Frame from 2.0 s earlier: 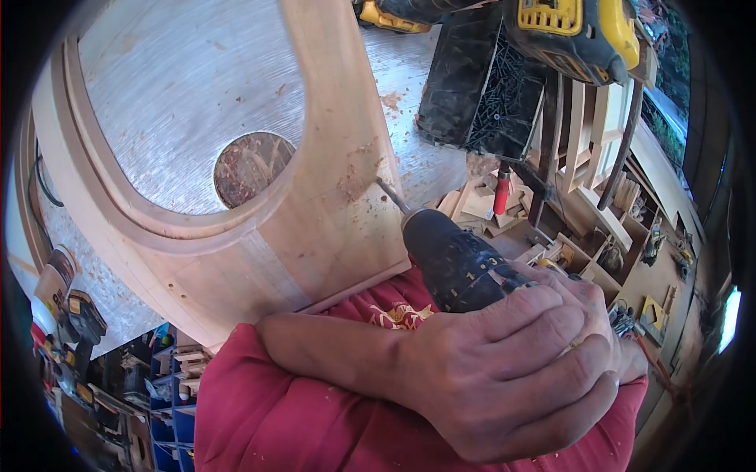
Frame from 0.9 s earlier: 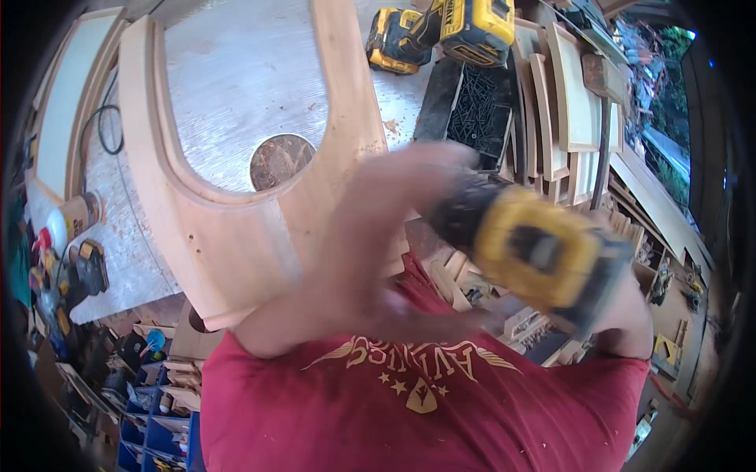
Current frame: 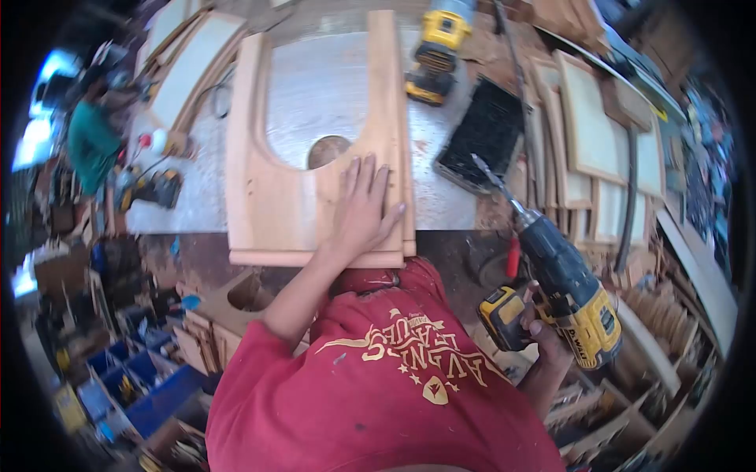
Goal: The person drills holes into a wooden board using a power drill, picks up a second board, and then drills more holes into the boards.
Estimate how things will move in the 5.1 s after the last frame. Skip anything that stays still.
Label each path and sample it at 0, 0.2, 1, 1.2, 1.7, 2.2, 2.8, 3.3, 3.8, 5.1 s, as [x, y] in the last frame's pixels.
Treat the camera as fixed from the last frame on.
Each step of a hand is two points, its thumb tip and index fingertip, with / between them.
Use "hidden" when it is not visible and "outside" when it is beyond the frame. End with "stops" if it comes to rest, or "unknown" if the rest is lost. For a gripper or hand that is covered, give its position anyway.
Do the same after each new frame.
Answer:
yellow and black drill with thick bit: [569, 297] [532, 290] [151, 200] [173, 167] [152, 177] stops
wooden board with U-shaped cutout: [308, 185] [308, 185] [308, 185] [308, 185] [308, 185] [308, 185] [308, 185] [312, 185] [310, 184] [303, 161]
wooden board with U-shaped cutout: [408, 201] [408, 201] [408, 201] [408, 201] [408, 201] [408, 201] [408, 201] [408, 201] [408, 201] [308, 253]
left hand: [409, 211]/[399, 174] [437, 270]/[445, 246] [198, 280]/[187, 267] [194, 285]/[184, 274] [202, 279]/[193, 268] [216, 280]/[208, 266] [206, 249]/[194, 234] [254, 260]/[256, 252] [290, 254]/[293, 249] [244, 245]/[239, 233]
right hand: [530, 325]/[549, 281] [499, 317]/[513, 259] [169, 200]/[177, 185] [182, 176]/[191, 164] [160, 180]/[168, 148] [179, 194]/[189, 163] [243, 245]/[251, 213] [397, 249]/[421, 217] [384, 271]/[409, 224] [372, 265]/[384, 227]

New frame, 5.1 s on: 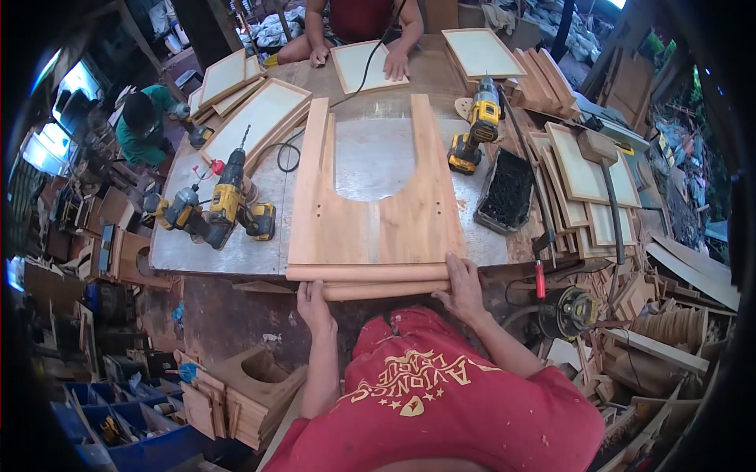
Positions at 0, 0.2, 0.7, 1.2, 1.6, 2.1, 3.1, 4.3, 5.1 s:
yellow and grey drill with thin bit: [483, 120] [483, 120] [483, 120] [483, 120] [483, 120] [483, 120] [468, 112] [548, 305] [538, 283]
wooden board with U-shaped cutout: [373, 212] [372, 207] [366, 197] [366, 180] [380, 201] [384, 258] [386, 287] [394, 283] [389, 289]
wooden board with U-shaped cutout: [378, 289] [377, 283] [365, 271] [362, 252] [386, 205] stops
left hand: [314, 280]/[305, 272] [314, 268]/[303, 263] [303, 247]/[294, 244] [294, 219]/[279, 221] [304, 267]/[302, 264] [378, 309]/[375, 303] [387, 337]/[393, 330] [391, 340]/[401, 336] [389, 337]/[393, 334]
right hand: [437, 294]/[451, 255] [436, 288]/[449, 250] [423, 282]/[434, 244] [420, 249]/[445, 219] [444, 283]/[462, 257] [472, 300]/[475, 278] [450, 125]/[475, 118] [528, 334]/[533, 308] [530, 318]/[524, 296]

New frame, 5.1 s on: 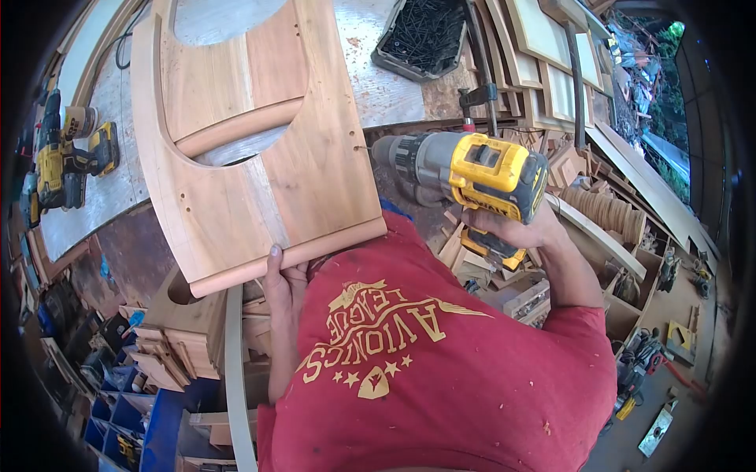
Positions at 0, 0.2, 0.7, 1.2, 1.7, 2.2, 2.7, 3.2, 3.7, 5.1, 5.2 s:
yellow and grey drill with thin bit: [482, 175] [473, 169] [426, 144] [418, 142] [413, 144] [411, 143] [413, 141] [409, 142] [402, 146] [423, 106] [420, 102]
right hand: [467, 221]/[456, 185] [466, 219]/[450, 182] [445, 200]/[422, 155] [448, 186]/[430, 157] [444, 177]/[424, 154] [451, 169]/[427, 150] [449, 167]/[411, 133] [447, 168]/[406, 131] [449, 171]/[409, 135] [455, 149]/[425, 116] [454, 147]/[424, 113]

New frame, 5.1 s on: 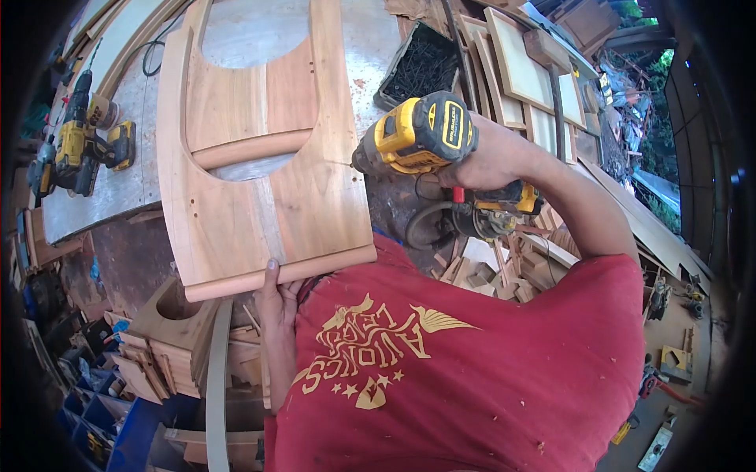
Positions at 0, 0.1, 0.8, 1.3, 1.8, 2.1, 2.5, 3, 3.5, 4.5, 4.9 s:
yellow and grey drill with thin bit: [413, 136] [413, 133] [409, 138] [407, 144] [403, 147] [394, 145] [445, 114] [231, 201] [216, 206] [183, 213] [186, 216]
wooden board with U-shaped cutout: [263, 195] [264, 195] [265, 195] [266, 193] [267, 195] [266, 193] [265, 194] [256, 218] [253, 227] [238, 225] [238, 229]
left hand: [272, 261]/[274, 255] [273, 262]/[274, 255] [272, 261]/[276, 255] [273, 261]/[273, 255] [274, 261]/[276, 256] [274, 260]/[277, 257] [242, 274]/[248, 263] [198, 282]/[211, 275] stops
right hand: [439, 175]/[416, 147] [439, 173]/[415, 145] [438, 165]/[414, 144] [432, 170]/[410, 149] [431, 171]/[414, 154] [430, 170]/[401, 146] [460, 184]/[428, 142] [258, 252]/[238, 218] [235, 250]/[217, 227] [198, 243]/[187, 219] [200, 242]/[189, 218]

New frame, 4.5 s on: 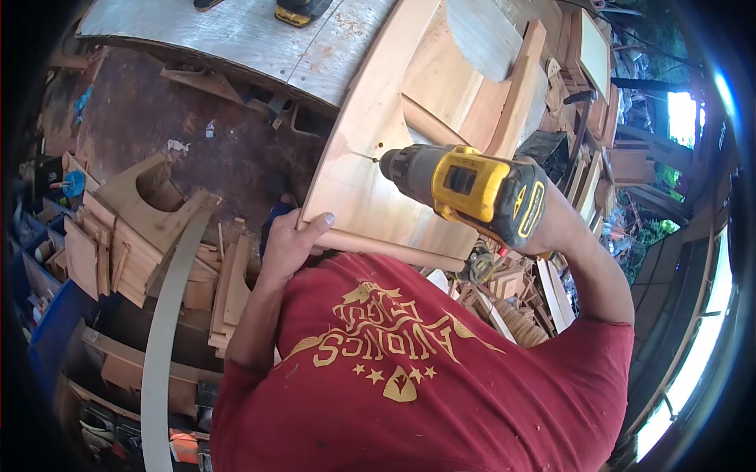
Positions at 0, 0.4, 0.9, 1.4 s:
yellow and grey drill with thin bit: [470, 189] [466, 191] [443, 185] [506, 185]
right hand: [478, 229]/[475, 199] [481, 230]/[480, 202] [462, 219]/[456, 182] [513, 233]/[494, 202]

